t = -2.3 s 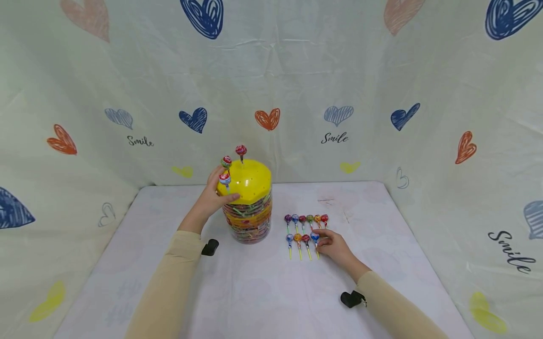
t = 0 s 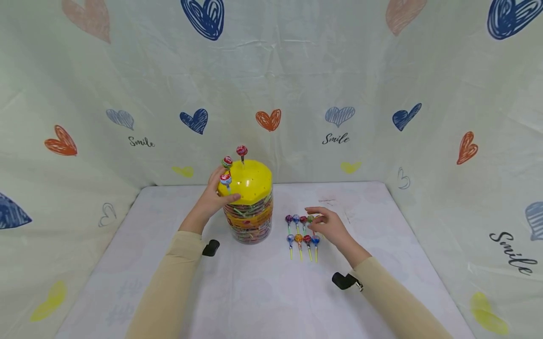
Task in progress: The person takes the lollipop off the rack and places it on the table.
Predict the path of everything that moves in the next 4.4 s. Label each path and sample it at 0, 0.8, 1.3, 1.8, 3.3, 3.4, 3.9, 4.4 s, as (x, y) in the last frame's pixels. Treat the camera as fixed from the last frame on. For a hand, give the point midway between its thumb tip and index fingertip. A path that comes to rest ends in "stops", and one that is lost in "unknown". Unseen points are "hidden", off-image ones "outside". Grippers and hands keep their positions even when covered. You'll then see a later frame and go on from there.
dark red lollipop: (242, 153) (242, 153) (242, 153) (241, 153) (275, 147) (280, 149) (299, 171) (307, 194)
right hand: (305, 218) (268, 182) (250, 164) (238, 162) (274, 156) (279, 159) (299, 179) (307, 200)

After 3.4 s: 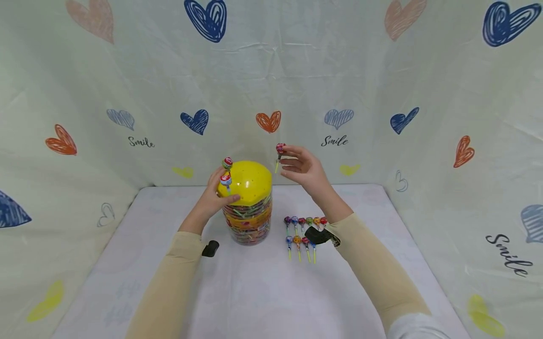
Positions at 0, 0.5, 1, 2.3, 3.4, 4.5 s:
dark red lollipop: (280, 151) (298, 173) (306, 196) (323, 234) (323, 242) (322, 243)
right hand: (279, 160) (299, 180) (306, 201) (322, 238) (320, 246) (322, 238)

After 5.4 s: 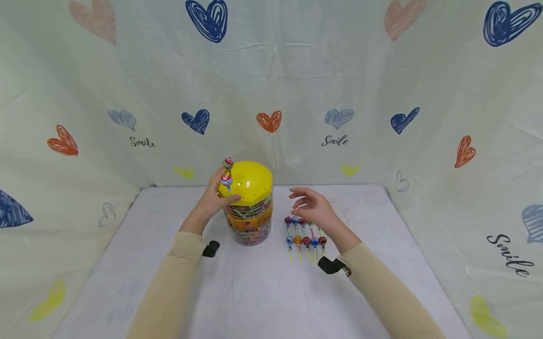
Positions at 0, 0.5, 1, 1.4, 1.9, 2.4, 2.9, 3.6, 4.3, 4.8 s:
green lollipop with red stick: (228, 165) (228, 165) (228, 165) (228, 165) (227, 166) (228, 164) (232, 159) (268, 170) (300, 204) (318, 224)
right hand: (288, 201) (265, 183) (247, 169) (232, 169) (227, 173) (228, 170) (231, 163) (267, 172) (300, 207) (317, 226)

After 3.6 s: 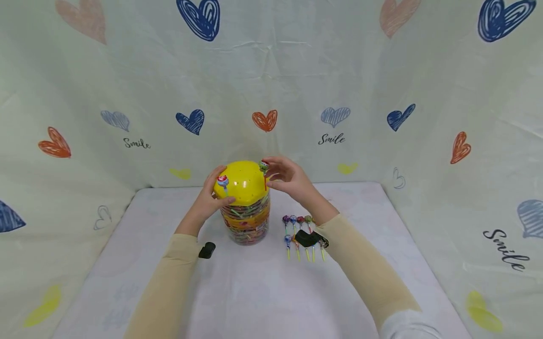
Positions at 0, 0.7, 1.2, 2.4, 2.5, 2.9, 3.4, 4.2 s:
green lollipop with red stick: (264, 169) (297, 203) (316, 223) (331, 240) stops
right hand: (263, 171) (296, 206) (315, 225) (330, 243) (329, 243) (328, 244) (326, 244) (324, 227)

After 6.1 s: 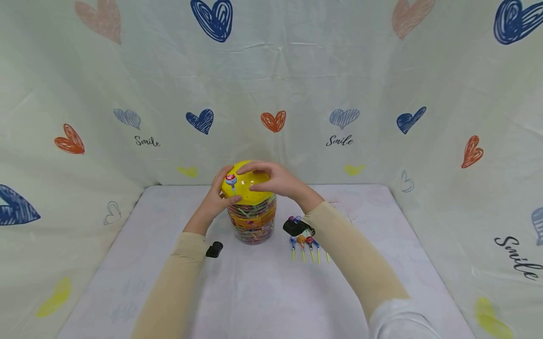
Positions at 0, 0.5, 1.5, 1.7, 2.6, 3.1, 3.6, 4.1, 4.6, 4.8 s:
light blue and pink lollipop: (231, 181) (231, 182) (233, 173) (237, 167) (289, 172) (313, 188) (332, 207) (341, 225) (343, 234) (343, 234)
right hand: (240, 181) (234, 183) (234, 175) (237, 171) (287, 175) (311, 192) (330, 210) (339, 227) (342, 237) (341, 237)

